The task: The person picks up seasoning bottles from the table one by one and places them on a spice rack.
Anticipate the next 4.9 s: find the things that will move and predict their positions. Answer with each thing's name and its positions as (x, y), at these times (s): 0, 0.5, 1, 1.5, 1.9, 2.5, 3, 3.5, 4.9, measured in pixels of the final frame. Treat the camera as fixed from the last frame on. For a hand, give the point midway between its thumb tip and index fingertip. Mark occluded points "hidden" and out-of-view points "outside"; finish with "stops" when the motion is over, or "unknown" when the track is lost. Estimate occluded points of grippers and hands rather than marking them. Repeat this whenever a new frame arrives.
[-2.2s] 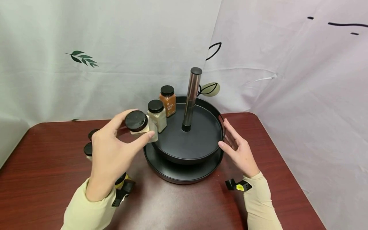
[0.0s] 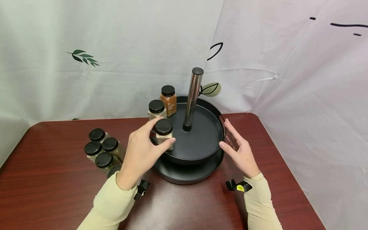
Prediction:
left hand: (166, 129) (159, 130) (134, 132) (118, 142) (117, 157) (112, 169) (111, 175) (114, 178) (117, 183)

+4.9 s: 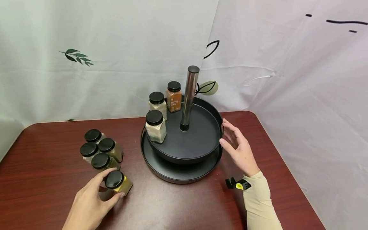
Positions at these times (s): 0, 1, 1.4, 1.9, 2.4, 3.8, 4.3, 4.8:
yellow spice jar with black lid: (119, 183) (119, 185) (120, 184) (118, 179) (118, 172) (147, 142) (161, 135) (168, 138)
left hand: (114, 184) (116, 187) (117, 185) (116, 180) (115, 172) (145, 141) (159, 132) (167, 135)

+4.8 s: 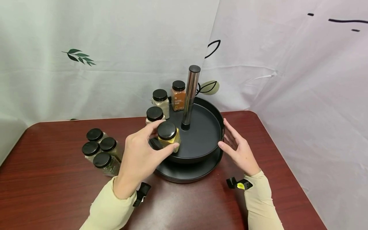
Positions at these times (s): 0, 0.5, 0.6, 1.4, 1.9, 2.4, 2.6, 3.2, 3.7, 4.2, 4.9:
left hand: (169, 134) (173, 136) (173, 135) (168, 137) (148, 140) (122, 137) (116, 139) (103, 146) (86, 152) (78, 154) (86, 155)

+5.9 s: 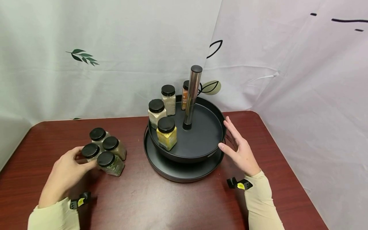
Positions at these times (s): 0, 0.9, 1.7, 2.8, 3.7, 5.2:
grey spice jar with black lid: (93, 154) (92, 158) (90, 158) (78, 150) (88, 144) (168, 135)
left hand: (90, 157) (92, 159) (89, 161) (72, 151) (85, 145) (169, 135)

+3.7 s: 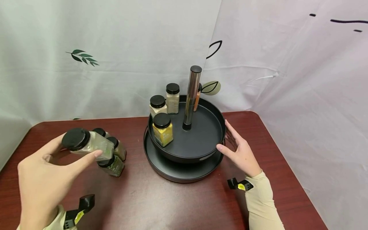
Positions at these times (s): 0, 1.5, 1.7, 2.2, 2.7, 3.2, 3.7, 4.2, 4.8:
grey spice jar with black lid: (88, 144) (168, 134) (174, 134) (183, 136) (183, 138) (186, 139) (182, 140) stops
left hand: (85, 145) (169, 135) (176, 136) (184, 137) (186, 139) (187, 138) (180, 139) (149, 139) (111, 137)

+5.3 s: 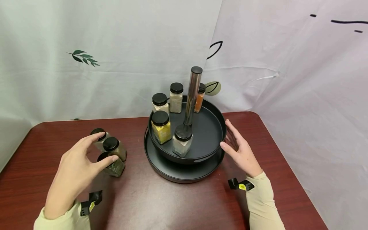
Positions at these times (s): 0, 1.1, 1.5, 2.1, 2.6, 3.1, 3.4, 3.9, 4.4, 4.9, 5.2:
green herb jar with black lid: (113, 165) (113, 165) (111, 164) (111, 164) (111, 166) (112, 167) (112, 167) (111, 169) (109, 167) (110, 161) (112, 157)
left hand: (104, 145) (103, 158) (103, 162) (103, 165) (104, 167) (105, 167) (105, 168) (106, 171) (105, 167) (105, 161) (108, 156)

